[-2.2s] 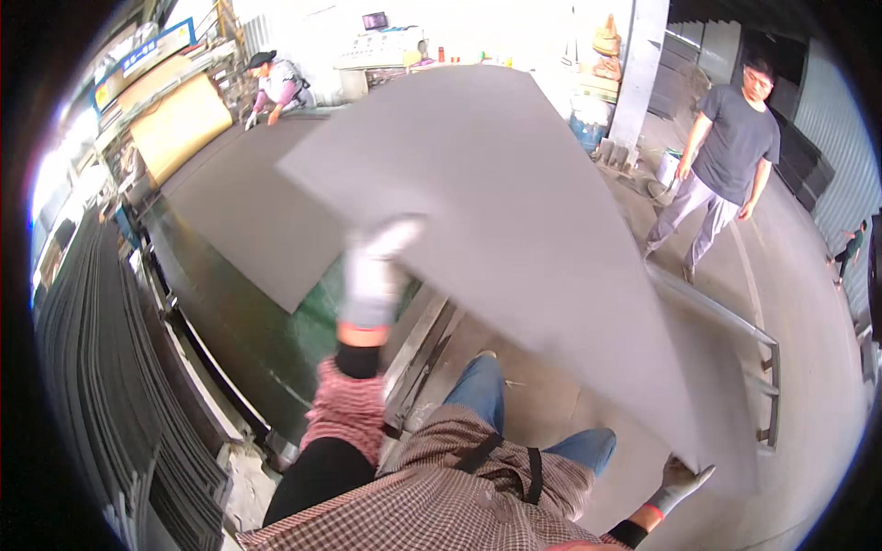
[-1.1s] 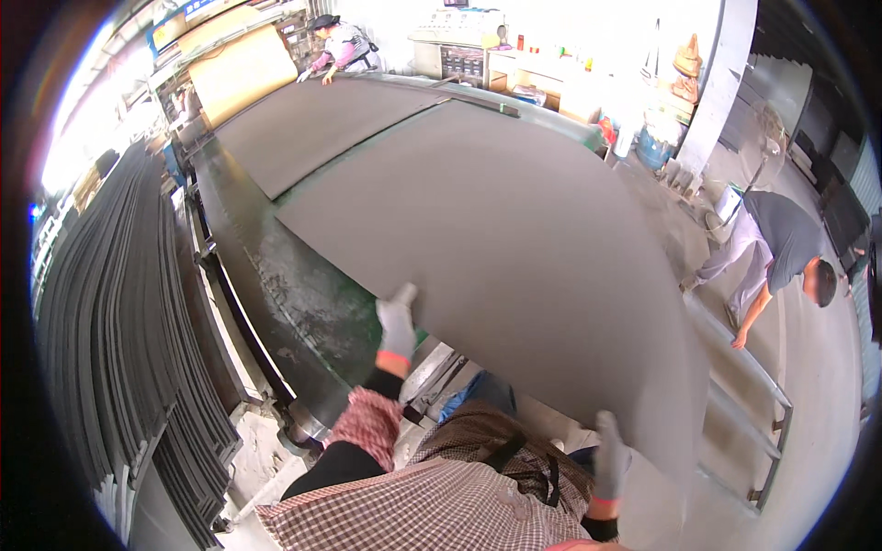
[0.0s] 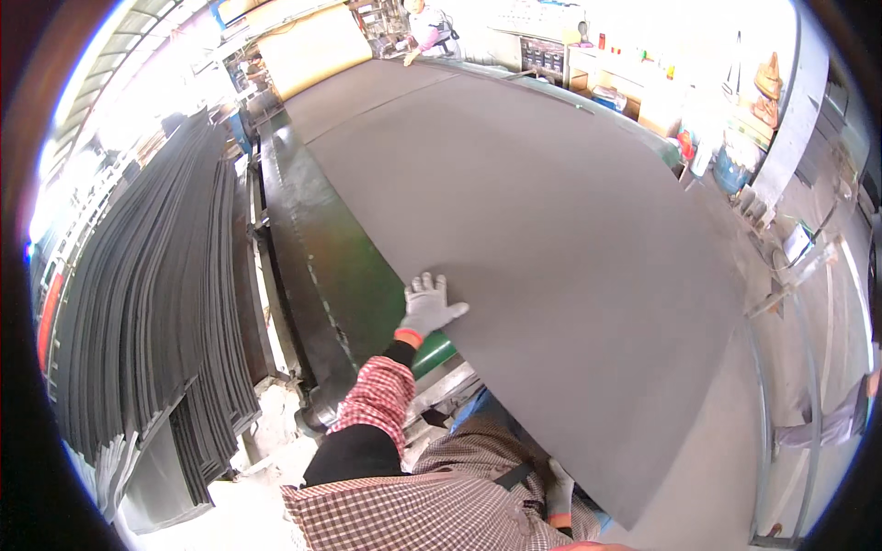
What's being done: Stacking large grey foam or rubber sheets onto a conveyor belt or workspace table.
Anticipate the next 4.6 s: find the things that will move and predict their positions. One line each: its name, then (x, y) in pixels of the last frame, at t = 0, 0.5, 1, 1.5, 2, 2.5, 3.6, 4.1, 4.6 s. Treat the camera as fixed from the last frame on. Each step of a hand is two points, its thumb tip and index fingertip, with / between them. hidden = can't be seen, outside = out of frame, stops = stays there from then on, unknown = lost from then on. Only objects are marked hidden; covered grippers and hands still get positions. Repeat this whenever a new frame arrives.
large grey foam sheet: (531, 241) (408, 91) (338, 122) (236, 32) stops
large grey foam sheet: hidden (69, 292) (69, 292) (60, 352) (65, 249) (95, 270) (215, 142) (326, 162) (403, 154)
left hand: (464, 308)/(437, 275) (478, 316)/(471, 288) (86, 384)/(68, 357) unknown
right hand: (559, 458)/(555, 448) (572, 413)/(555, 418) (452, 256)/(440, 269) (350, 367)/(346, 377) (213, 319)/(214, 327) (270, 153)/(252, 163) (613, 35)/(609, 42) (576, 167)/(566, 170) (605, 239)/(601, 239)

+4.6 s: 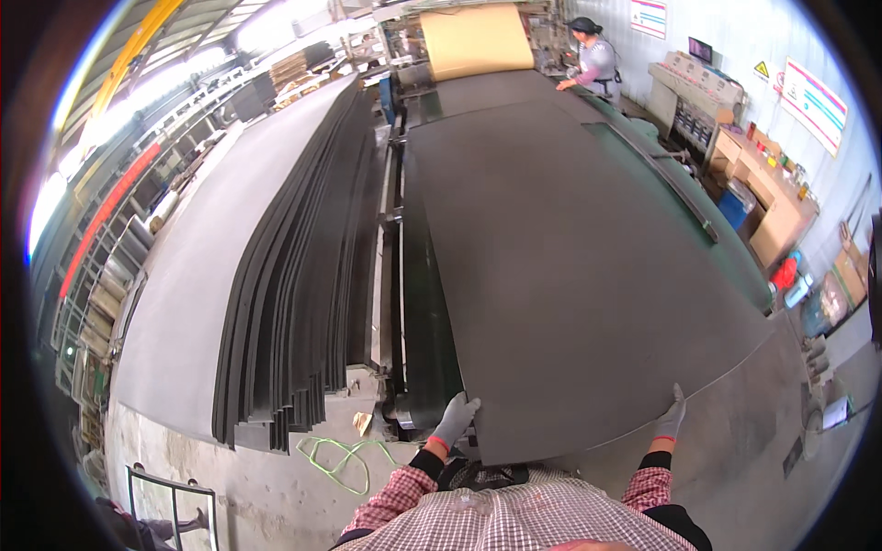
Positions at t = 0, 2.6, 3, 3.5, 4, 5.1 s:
large grey foam sheet: (565, 262) (549, 85) stops
large grey foam sheet: (190, 255) (321, 269) (441, 281) (525, 254) (618, 250) (602, 265)
large grey foam sheet: hidden (138, 383) (138, 383) (138, 383) (138, 383) (236, 222)
left hand: (477, 401)/(473, 396) (224, 471)/(211, 470) (240, 408)/(228, 405) (423, 367)/(418, 363) (526, 375)/(527, 357) (178, 415)/(169, 400)
right hand: (676, 385)/(674, 380) (623, 179)/(623, 177) (767, 248)/(774, 242) (755, 336)/(746, 330) (656, 419)/(650, 417) (629, 435)/(624, 429)

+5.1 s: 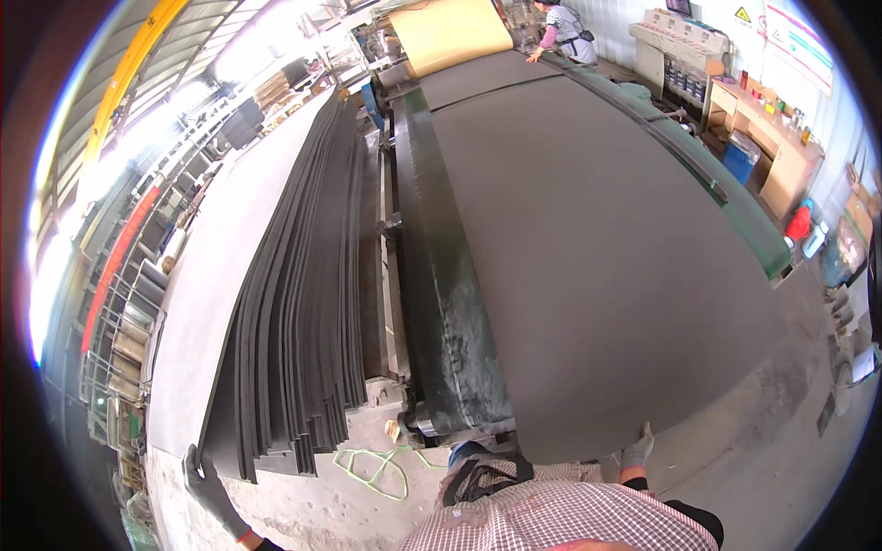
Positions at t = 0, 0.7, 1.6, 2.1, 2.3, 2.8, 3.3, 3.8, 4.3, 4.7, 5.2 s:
large grey foam sheet: (593, 248) (440, 93) stops
large grey foam sheet: (220, 269) (242, 323) (340, 333) (464, 258) (505, 214) (578, 236) (601, 255) (604, 274) (607, 267) (556, 221) (510, 212)
large grey foam sheet: hidden (152, 373) (152, 373) (152, 373) (152, 373) (152, 373) (152, 373) (152, 373) (192, 298) (195, 285) (195, 285)
left hand: (201, 456)/(191, 444) (538, 367)/(540, 320) (266, 491)/(251, 477) (377, 394)/(374, 384) (467, 360)/(465, 350) (497, 421)/(502, 421) (263, 507)/(252, 475) (241, 466)/(226, 442) (202, 440)/(185, 435) (204, 441)/(197, 441) (424, 320)/(446, 323)
right hand: (647, 417)/(641, 411) (438, 375)/(421, 357) (702, 196)/(708, 176) (737, 260)/(725, 248) (641, 333)/(633, 324) (684, 407)/(674, 401) (707, 459)/(702, 461) (709, 487)/(702, 486) (705, 491)/(707, 492) (702, 316)/(710, 315) (753, 244)/(760, 235)

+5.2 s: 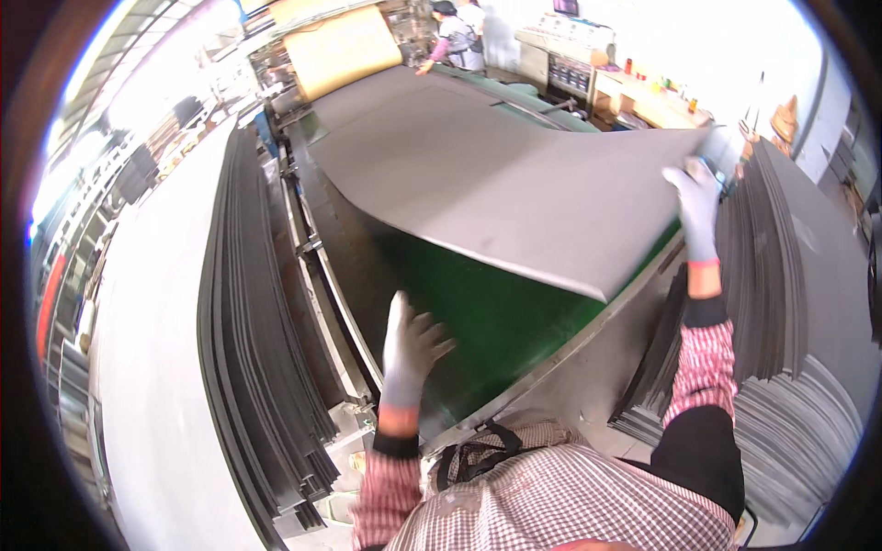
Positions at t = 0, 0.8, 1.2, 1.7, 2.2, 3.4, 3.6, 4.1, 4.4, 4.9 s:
large grey foam sheet: (482, 186) (537, 224) (553, 206) (542, 208) (510, 200) (492, 197) (485, 204) (535, 198) stops
large grey foam sheet: (154, 331) (154, 331) (154, 331) (154, 331) (154, 331) (147, 341) (151, 329) (195, 235) (286, 262) (280, 290)
left hand: (414, 307)/(430, 308) (568, 350)/(569, 358) (551, 323)/(551, 320) (517, 340)/(523, 341) (402, 381)/(391, 357) (215, 550)/(192, 544) (193, 546)/(179, 543) (165, 335)/(146, 286) (313, 381)/(314, 333) (250, 530)/(218, 509)
right hand: (677, 174)/(679, 168) (835, 255)/(831, 245) (793, 262)/(792, 253) (710, 291)/(713, 292) (630, 278)/(640, 278) (612, 291)/(611, 294) (602, 300)/(609, 300) (433, 337)/(427, 318) (317, 372)/(302, 340) (480, 189)/(474, 183)

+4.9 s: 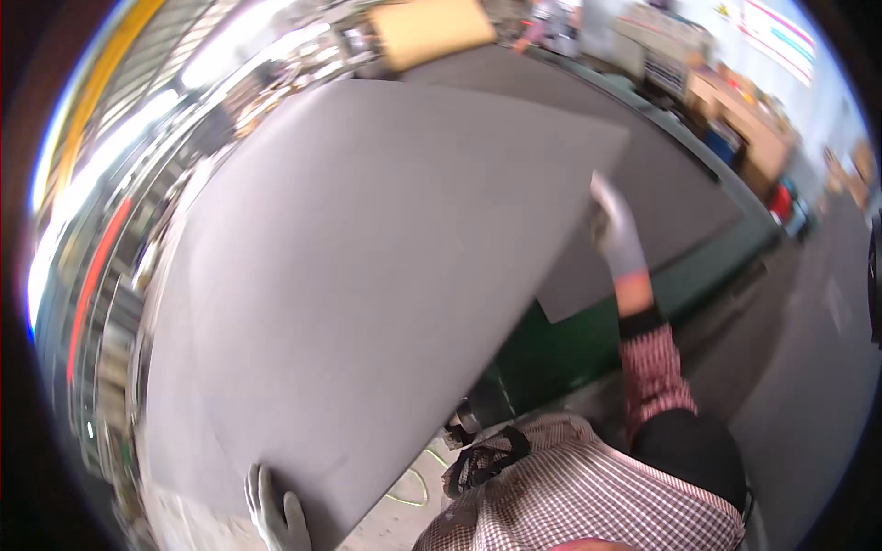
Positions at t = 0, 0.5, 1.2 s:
large grey foam sheet: (365, 262) (383, 261) (586, 181)
left hand: (285, 497)/(255, 470) (314, 500)/(259, 482) (497, 337)/(471, 297)
right hand: (590, 183)/(582, 175) (612, 119)/(608, 97) (791, 52)/(775, 51)

